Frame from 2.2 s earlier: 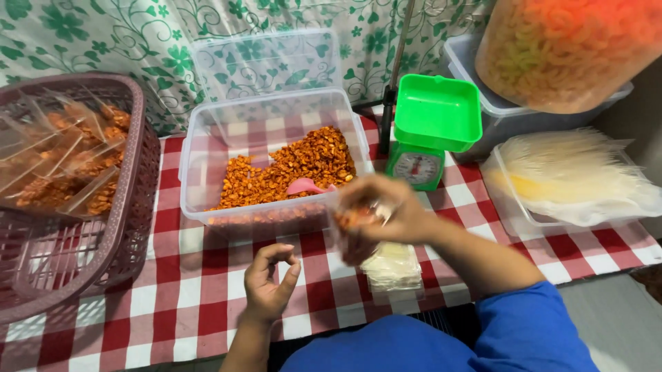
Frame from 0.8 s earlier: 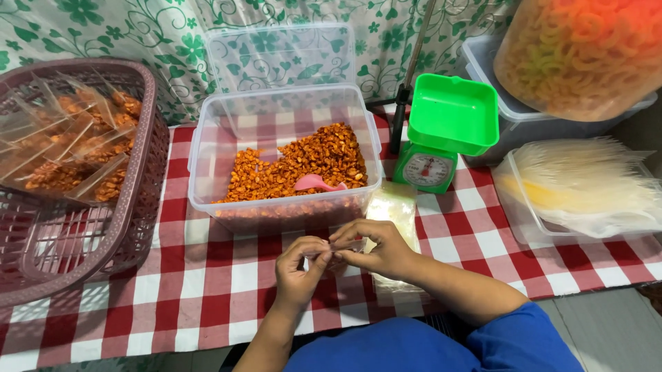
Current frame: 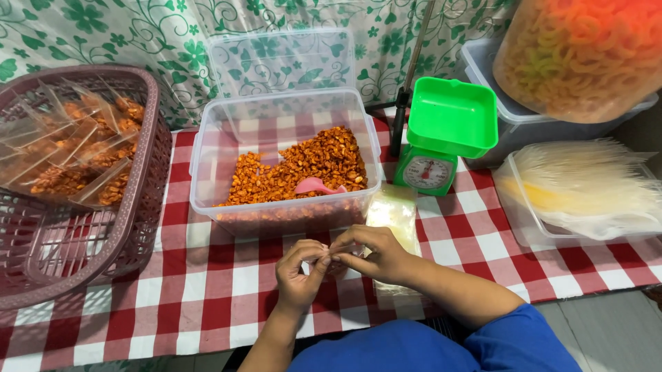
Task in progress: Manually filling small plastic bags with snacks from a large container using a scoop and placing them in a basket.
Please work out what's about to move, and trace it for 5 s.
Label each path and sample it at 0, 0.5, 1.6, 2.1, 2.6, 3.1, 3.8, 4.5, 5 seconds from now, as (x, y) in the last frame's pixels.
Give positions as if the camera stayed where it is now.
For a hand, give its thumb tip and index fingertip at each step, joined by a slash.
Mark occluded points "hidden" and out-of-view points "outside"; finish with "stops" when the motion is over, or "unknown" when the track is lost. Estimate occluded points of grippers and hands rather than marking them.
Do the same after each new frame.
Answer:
small clear bag filled with orange snacks: (336, 263) (335, 263) (334, 263) (332, 259) (333, 260) (332, 261) (325, 263) (51, 216) (20, 197)
left hand: (329, 257)/(328, 255) (328, 256)/(327, 256) (326, 256)/(325, 254) (313, 256)/(325, 249) (312, 257)/(320, 249) (310, 260)/(307, 262) (343, 277)/(331, 248) (219, 293)/(222, 290) (198, 306)/(190, 324)
right hand: (335, 258)/(332, 250) (334, 259)/(332, 250) (333, 259)/(331, 245) (350, 253)/(345, 241) (355, 253)/(351, 240) (355, 254)/(349, 244) (340, 252)/(340, 251) (82, 160)/(59, 179) (22, 158)/(17, 169)

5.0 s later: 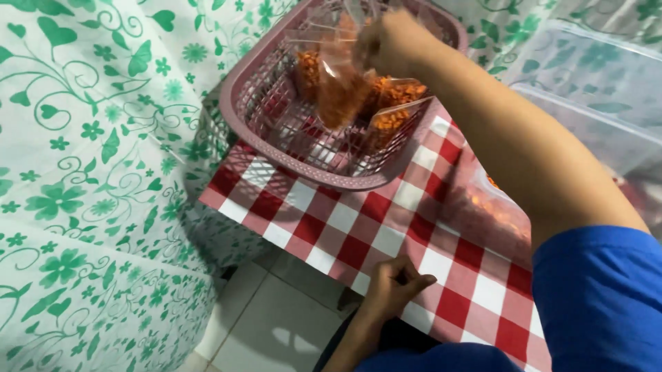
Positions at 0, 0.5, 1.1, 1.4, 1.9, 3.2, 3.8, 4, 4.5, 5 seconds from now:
small clear bag filled with orange snacks: (340, 88) (371, 97) stops
left hand: (433, 277)/(410, 285) (424, 277)/(409, 283) (448, 281)/(431, 282) (591, 365)/(578, 334) outside/(599, 340) (605, 362)/(622, 363) outside outside outside outside
right hand: (371, 58)/(361, 64) (404, 96)/(389, 74) outside (598, 364)/(601, 325) outside/(610, 349) outside/(615, 352) outside outside outside outside

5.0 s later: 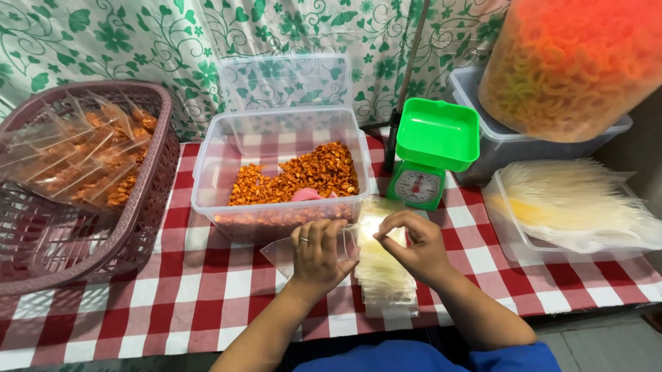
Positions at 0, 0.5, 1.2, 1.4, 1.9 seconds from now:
empty clear plastic bag: (317, 251) (321, 252) (338, 252) (340, 247) (338, 245)
left hand: (359, 249)/(343, 222) (359, 258)/(351, 226) (333, 277)/(291, 237) (307, 267)/(288, 244) (297, 263)/(289, 244)
right hand: (373, 237)/(379, 231) (355, 261)/(352, 240) (373, 266)/(366, 237) stops

